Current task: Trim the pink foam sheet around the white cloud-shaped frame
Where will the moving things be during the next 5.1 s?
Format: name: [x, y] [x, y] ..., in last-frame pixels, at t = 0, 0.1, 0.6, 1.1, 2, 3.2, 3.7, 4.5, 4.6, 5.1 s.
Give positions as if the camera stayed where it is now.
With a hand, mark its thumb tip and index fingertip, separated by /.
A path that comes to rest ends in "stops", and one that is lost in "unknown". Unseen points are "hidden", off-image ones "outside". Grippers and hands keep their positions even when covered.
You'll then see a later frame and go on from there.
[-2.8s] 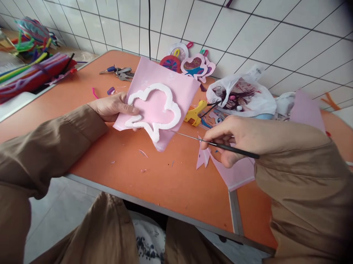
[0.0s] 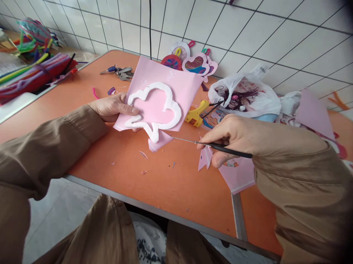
pink foam sheet with white cloud frame: [157, 101] [158, 101] [155, 88] [155, 85] [151, 81] [151, 81] [154, 86] [156, 91] [155, 91] [153, 88]
black-handled scissors: [207, 144] [210, 145] [215, 140] [198, 138] [207, 137] [190, 115] [190, 117] [186, 119] [185, 119] [183, 120]
left hand: [143, 113]/[143, 112] [142, 112]/[144, 111] [139, 105]/[139, 108] [139, 104]/[141, 105] [139, 100]/[138, 102] [158, 101]/[155, 105] [162, 105]/[158, 109] [162, 107]/[157, 105] [163, 107]/[157, 106] [170, 106]/[162, 108]
right hand: [205, 170]/[209, 162] [210, 174]/[204, 160] [228, 175]/[206, 151] [203, 166]/[193, 149] [205, 166]/[202, 145] [192, 113]/[174, 124] [189, 115]/[174, 125] [173, 121]/[169, 123] [170, 121]/[170, 123] [167, 121]/[168, 124]

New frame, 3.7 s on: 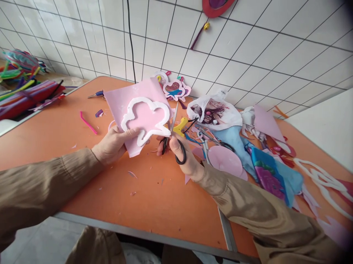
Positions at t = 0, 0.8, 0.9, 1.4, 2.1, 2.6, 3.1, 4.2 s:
pink foam sheet with white cloud frame: [139, 112] [141, 116] [140, 116] [137, 115] [137, 114] [137, 113] [136, 110] [131, 102]
left hand: [147, 129]/[144, 131] [147, 129]/[143, 127] [148, 129]/[143, 128] [152, 130]/[147, 130] [151, 128]/[144, 137] [150, 129]/[145, 131] [149, 127]/[143, 129] [137, 120]/[135, 122]
right hand: [169, 136]/[159, 143] [158, 141]/[155, 142] [155, 141]/[156, 142] [152, 141]/[155, 142] [152, 140]/[155, 142] [154, 141]/[156, 144] [153, 141]/[157, 145] [156, 145]/[157, 147]

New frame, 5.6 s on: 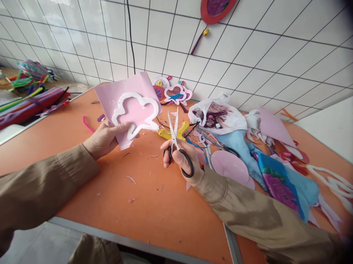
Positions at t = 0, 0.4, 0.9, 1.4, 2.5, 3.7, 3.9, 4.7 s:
pink foam sheet with white cloud frame: [129, 107] [134, 109] [133, 109] [132, 108] [139, 116] [138, 116] [139, 116] [136, 112]
left hand: [136, 124]/[135, 125] [137, 128]/[136, 131] [136, 127]/[136, 129] [136, 126]/[135, 127] [144, 133]/[140, 136] [147, 134]/[142, 139] [146, 133]/[142, 138] [135, 129]/[134, 131]
right hand: [170, 153]/[162, 150] [167, 151]/[160, 151] [167, 151]/[160, 152] [164, 152]/[159, 153] [161, 147]/[159, 149] [156, 146]/[159, 150] [157, 146]/[160, 150] [155, 149]/[162, 150]

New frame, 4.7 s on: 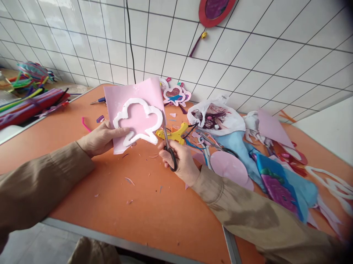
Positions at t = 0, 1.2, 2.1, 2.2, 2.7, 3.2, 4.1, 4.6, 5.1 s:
pink foam sheet with white cloud frame: [135, 113] [137, 120] [136, 119] [136, 120] [134, 120] [132, 119] stops
left hand: [134, 130]/[133, 132] [131, 134]/[128, 135] [130, 134]/[128, 132] [130, 137]/[129, 134] [126, 138]/[126, 134] [122, 136]/[123, 137] stops
right hand: [154, 150]/[160, 151] [161, 157]/[160, 156] [155, 155]/[161, 155] [155, 156]/[161, 155] [153, 158]/[161, 157] [153, 158]/[160, 158] [154, 162]/[159, 159] stops

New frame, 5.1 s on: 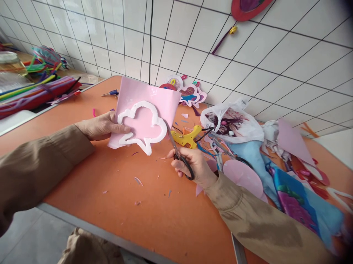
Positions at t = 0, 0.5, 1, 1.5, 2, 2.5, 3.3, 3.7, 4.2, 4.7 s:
left hand: [134, 132]/[132, 132] [131, 131]/[133, 129] [129, 132]/[127, 134] [129, 131]/[128, 131] [129, 130]/[130, 130] [129, 131]/[131, 129] [137, 135]/[135, 136] [138, 136]/[142, 131] [137, 136]/[139, 132] [136, 135]/[139, 131]
right hand: [164, 163]/[168, 160] [164, 165]/[170, 161] [164, 166]/[169, 163] [163, 167]/[169, 160] [164, 164]/[168, 161] [166, 167]/[168, 162] [171, 163]/[169, 158] [172, 163]/[169, 158] [170, 160]/[169, 158] [176, 168]/[168, 161]

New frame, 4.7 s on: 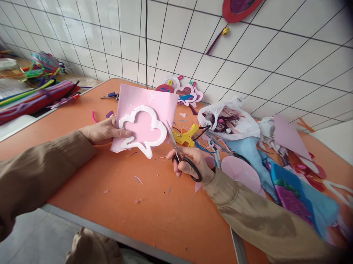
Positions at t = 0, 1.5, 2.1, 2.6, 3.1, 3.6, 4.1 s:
right hand: [174, 166]/[167, 160] [170, 162]/[168, 159] [171, 165]/[166, 160] [167, 164]/[167, 159] [162, 163]/[167, 159] [161, 163]/[169, 161] [160, 160]/[170, 161]

